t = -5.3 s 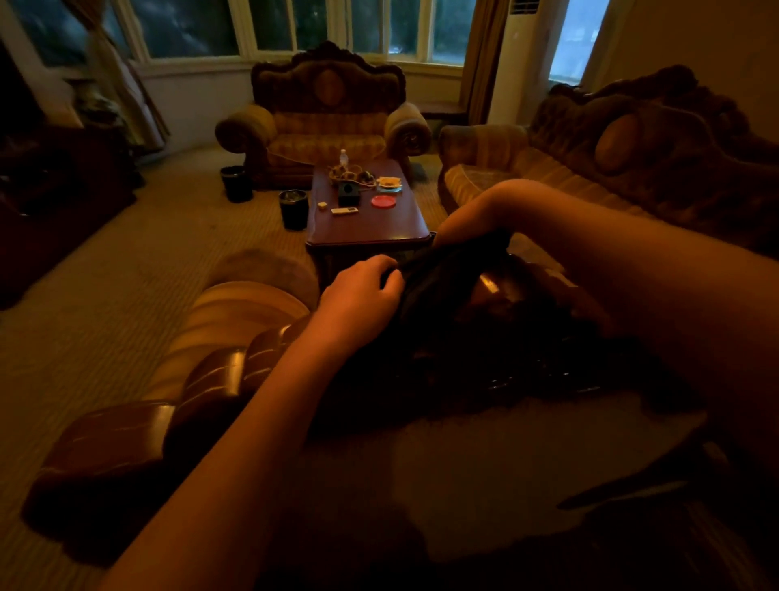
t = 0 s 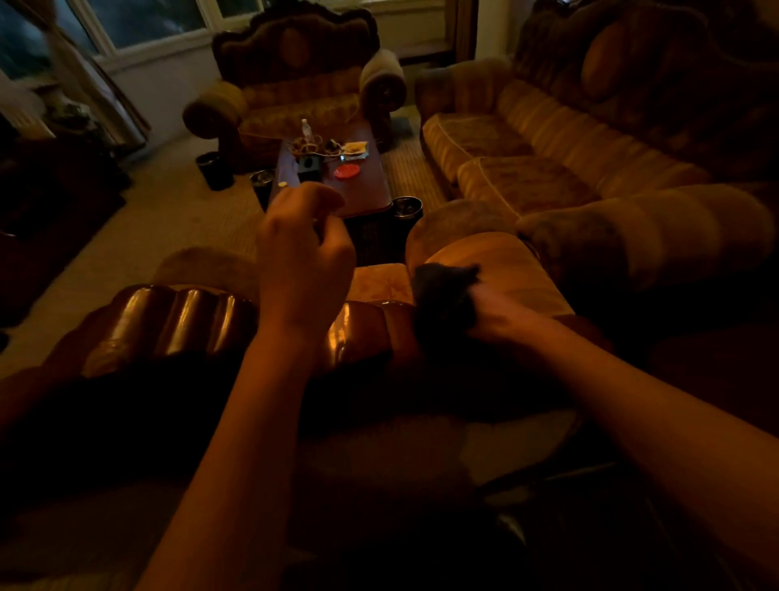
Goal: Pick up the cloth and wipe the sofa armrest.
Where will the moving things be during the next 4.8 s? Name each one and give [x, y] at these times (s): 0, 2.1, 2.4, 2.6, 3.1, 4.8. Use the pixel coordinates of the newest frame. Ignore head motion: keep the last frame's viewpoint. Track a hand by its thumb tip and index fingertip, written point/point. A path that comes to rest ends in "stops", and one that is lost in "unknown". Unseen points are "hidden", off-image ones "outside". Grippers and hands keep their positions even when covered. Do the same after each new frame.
dark blue cloth: [443, 307] [444, 405] [361, 426] [408, 396] [285, 397] [78, 409]
left hand: [316, 211]/[330, 198] [238, 323]/[255, 305] [151, 314]/[156, 282] [136, 280]/[158, 285] [119, 250]/[148, 299] outside
right hand: [447, 307]/[444, 297] [368, 419]/[367, 423] [365, 413]/[395, 390] [365, 394]/[402, 366] [236, 367]/[256, 317] [40, 417]/[107, 380]

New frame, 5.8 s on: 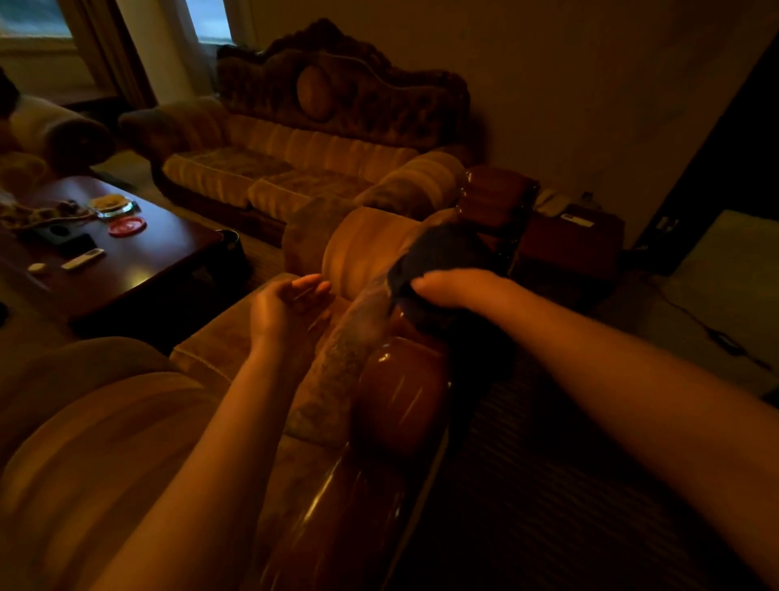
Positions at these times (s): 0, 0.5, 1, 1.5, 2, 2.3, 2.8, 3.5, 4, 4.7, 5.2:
dark blue cloth: [444, 280] [437, 304] [423, 327] [418, 366] [485, 398] [478, 349] [494, 393] [489, 378] [466, 402] [535, 458] [690, 417]
left hand: [299, 284]/[328, 277] [295, 290]/[320, 289] [310, 293]/[330, 293] [377, 271]/[403, 280] [461, 269]/[464, 255] [461, 264]/[473, 255] [449, 268]/[462, 262] [456, 257]/[471, 258] [437, 269]/[467, 273] [518, 409]/[511, 400] [634, 426]/[650, 416]
right hand: [416, 296]/[417, 292] [401, 290]/[410, 294] [409, 333]/[412, 324] [392, 385]/[381, 393] [463, 370]/[477, 345] [501, 269]/[506, 261] [456, 359]/[472, 321] [461, 347]/[456, 312] [444, 364]/[466, 339] [521, 394]/[512, 382] [713, 330]/[686, 315]

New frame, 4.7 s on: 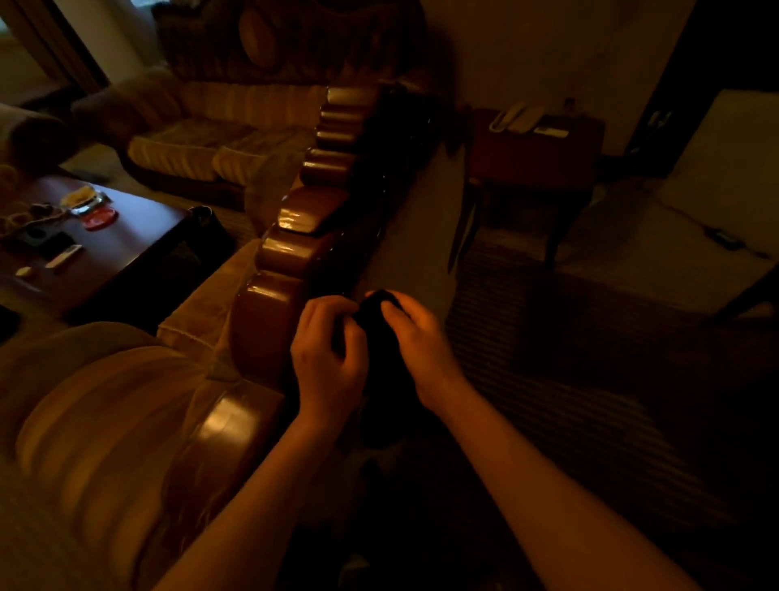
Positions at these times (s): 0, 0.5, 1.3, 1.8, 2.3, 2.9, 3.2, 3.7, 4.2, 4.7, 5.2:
dark blue cloth: [383, 359] [529, 301] [459, 180] [254, 140] [327, 101] [330, 73] [367, 99] [311, 93] [304, 125] [297, 156] [290, 197]
left hand: [348, 315]/[355, 310] [492, 319]/[506, 308] [394, 67]/[380, 66] [246, 87]/[240, 80] [338, 123]/[337, 99] [325, 72]/[339, 83] [360, 121]/[363, 106] [311, 81]/[325, 82] [346, 131]/[353, 125] [304, 150]/[313, 123] [284, 199]/[300, 170]
right hand: [378, 305]/[365, 294] [520, 207]/[508, 198] [432, 71]/[427, 66] [339, 39]/[345, 48] [333, 72]/[357, 90] [363, 87]/[377, 97] [364, 73]/[389, 80] [355, 68]/[378, 69] [356, 42]/[377, 44] [314, 80]/[311, 93] [308, 150]/[307, 164]

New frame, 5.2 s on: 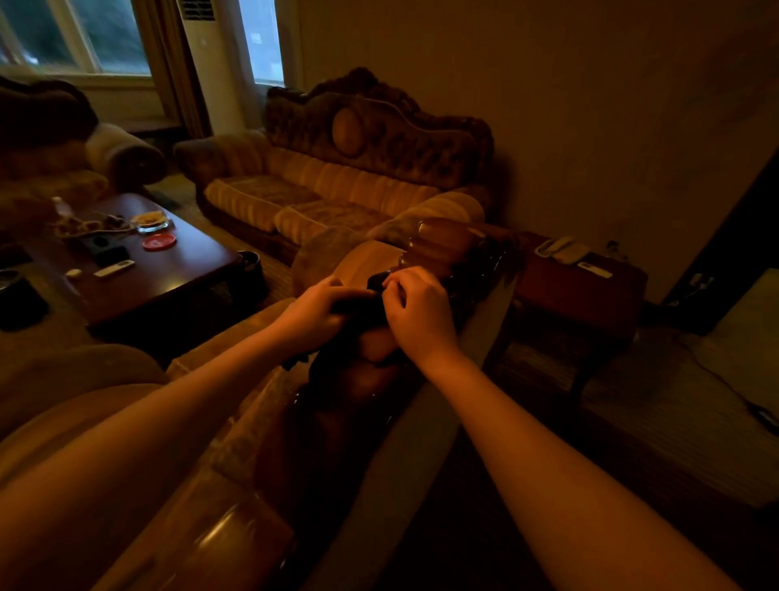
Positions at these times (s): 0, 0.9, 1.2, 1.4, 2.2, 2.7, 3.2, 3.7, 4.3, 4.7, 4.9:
dark blue cloth: [359, 311] [369, 303] [371, 301] [351, 315] [271, 415] [351, 326] [322, 350] [166, 501] [172, 493] [295, 445] [236, 503]
left hand: [353, 311]/[376, 288] [398, 275]/[402, 268] [369, 309]/[395, 292] [336, 338]/[372, 299] [312, 360]/[324, 356] [368, 271]/[380, 261] [349, 322]/[365, 314] [223, 524]/[259, 484] [131, 374]/[167, 397] [162, 376]/[188, 394] [174, 376]/[205, 397]
right hand: [393, 280]/[387, 289] [381, 234]/[388, 235] [383, 239]/[382, 253] [385, 250]/[385, 261] [367, 294]/[370, 285] [374, 293]/[381, 281] [374, 302]/[379, 299] [233, 437]/[248, 415] [204, 477]/[235, 442] [239, 428]/[269, 407] [175, 506]/[210, 508]

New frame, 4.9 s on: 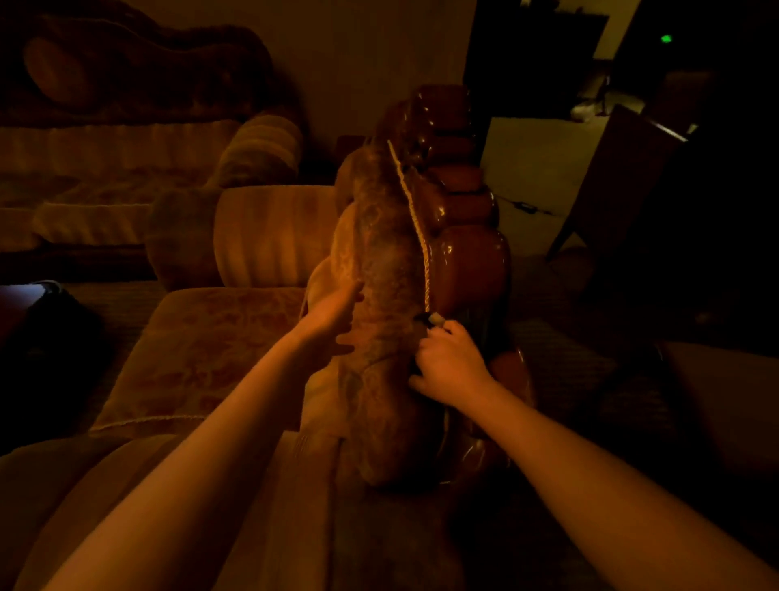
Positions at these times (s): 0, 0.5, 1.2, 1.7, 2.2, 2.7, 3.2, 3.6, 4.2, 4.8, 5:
dark blue cloth: [450, 335] [472, 304] [484, 255] [440, 163] [441, 171] [443, 171] [433, 129] [436, 142] [448, 141] [442, 203] [453, 233]
left hand: [366, 274]/[369, 295] [389, 253]/[398, 262] [387, 208]/[396, 215] [384, 218]/[396, 189] [396, 220]/[397, 187] [398, 216]/[400, 188] [396, 217]/[401, 191] [394, 214]/[399, 189] [394, 214]/[398, 188] [379, 214]/[375, 189] [369, 223]/[369, 202]
right hand: [407, 376]/[423, 364] [431, 310]/[425, 299] [427, 255]/[423, 242] [392, 157]/[393, 154] [401, 170]/[406, 169] [411, 184]/[411, 182] [384, 127]/[389, 123] [437, 135]/[439, 126] [406, 138]/[409, 134] [415, 205]/[415, 209] [414, 210]/[417, 225]

